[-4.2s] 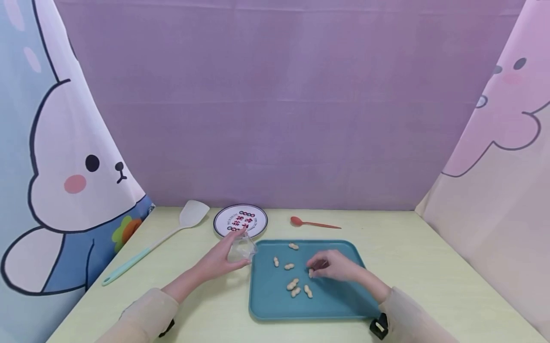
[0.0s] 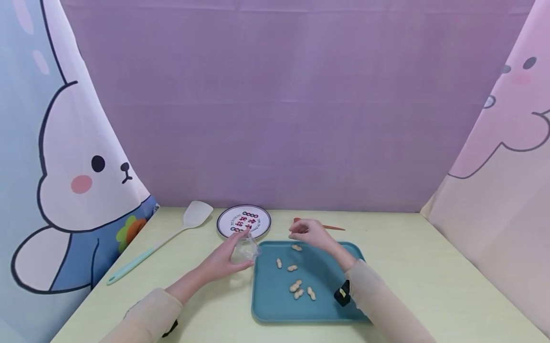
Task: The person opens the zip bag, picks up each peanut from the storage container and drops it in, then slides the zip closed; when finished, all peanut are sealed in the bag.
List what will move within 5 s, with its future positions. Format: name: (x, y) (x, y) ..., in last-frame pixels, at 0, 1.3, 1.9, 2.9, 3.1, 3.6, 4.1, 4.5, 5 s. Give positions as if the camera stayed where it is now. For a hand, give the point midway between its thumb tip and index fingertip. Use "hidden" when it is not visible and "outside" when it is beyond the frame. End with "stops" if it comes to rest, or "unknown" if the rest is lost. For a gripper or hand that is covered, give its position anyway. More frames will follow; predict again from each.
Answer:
peanut in shell: (297, 248) (297, 247) (298, 244) (262, 241) (256, 243) hidden hidden hidden hidden
right hand: (288, 235) (295, 249) (297, 244) (263, 241) (256, 242) (252, 243) (262, 245) (285, 254) (300, 272)

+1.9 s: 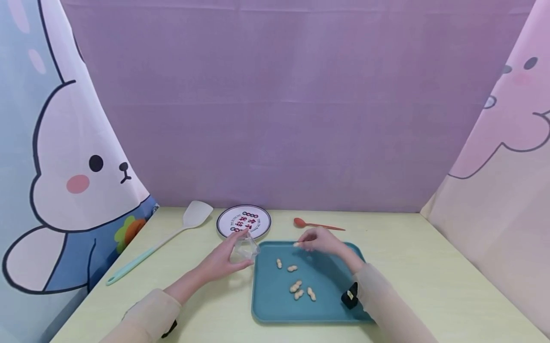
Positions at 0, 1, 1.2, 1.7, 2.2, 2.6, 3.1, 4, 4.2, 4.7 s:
peanut in shell: (297, 245) (259, 242) (253, 244) hidden hidden hidden hidden hidden hidden hidden
right hand: (297, 245) (260, 242) (253, 243) (249, 244) (260, 246) (283, 256) (299, 274) (312, 297) (313, 297) (313, 290)

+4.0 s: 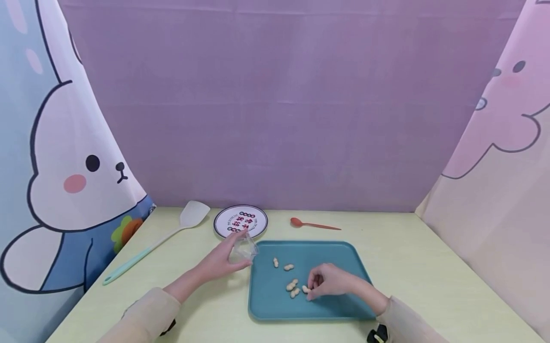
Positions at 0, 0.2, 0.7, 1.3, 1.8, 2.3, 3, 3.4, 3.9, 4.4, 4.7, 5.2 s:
peanut in shell: (307, 291) (306, 291) (308, 285) (301, 261) (277, 243) (252, 244) hidden hidden hidden hidden hidden hidden
right hand: (307, 295) (308, 295) (309, 288) (300, 264) (275, 246) (250, 245) (249, 244) (263, 244) (283, 253) (287, 264) (288, 267) (289, 269)

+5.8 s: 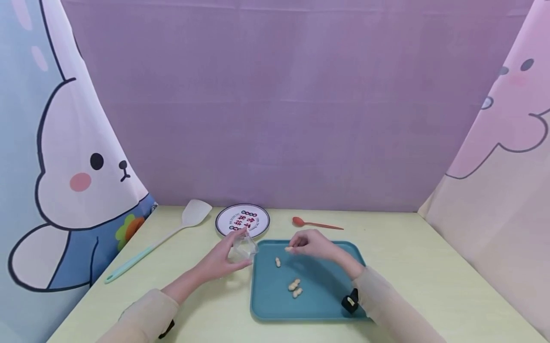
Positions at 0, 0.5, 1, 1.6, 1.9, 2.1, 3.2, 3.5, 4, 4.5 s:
peanut in shell: (290, 249) (272, 238) (249, 241) hidden hidden hidden hidden hidden hidden hidden
peanut in shell: (294, 284) (294, 284) (294, 284) (294, 284) (294, 284) (294, 284) (294, 284) (293, 285) (292, 283) (295, 273)
right hand: (287, 251) (268, 240) (248, 243) (249, 244) (259, 244) (268, 250) (292, 279) (293, 282) (295, 283) (297, 273)

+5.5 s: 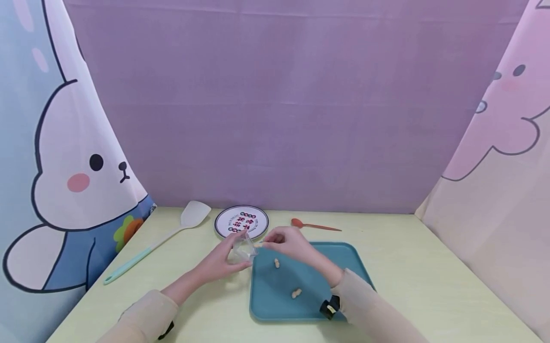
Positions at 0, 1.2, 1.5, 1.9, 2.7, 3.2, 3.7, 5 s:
peanut in shell: (297, 293) (297, 293) (297, 293) (297, 293) (296, 293) (296, 279) (277, 257) hidden
right hand: (261, 246) (264, 250) (278, 261) (288, 278) (296, 295) (295, 283) (277, 260) (251, 247)

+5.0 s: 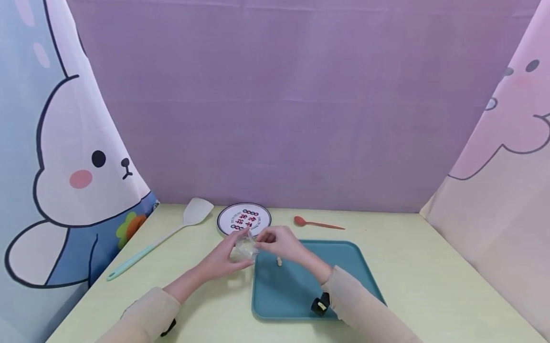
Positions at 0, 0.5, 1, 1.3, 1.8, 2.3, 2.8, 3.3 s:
peanut in shell: (279, 261) (279, 261) (279, 261) (279, 262) (279, 263) (282, 255) (278, 243) (261, 237)
right hand: (253, 245) (263, 244) (272, 254) (277, 259) (279, 264) (281, 257) (275, 245) (260, 240)

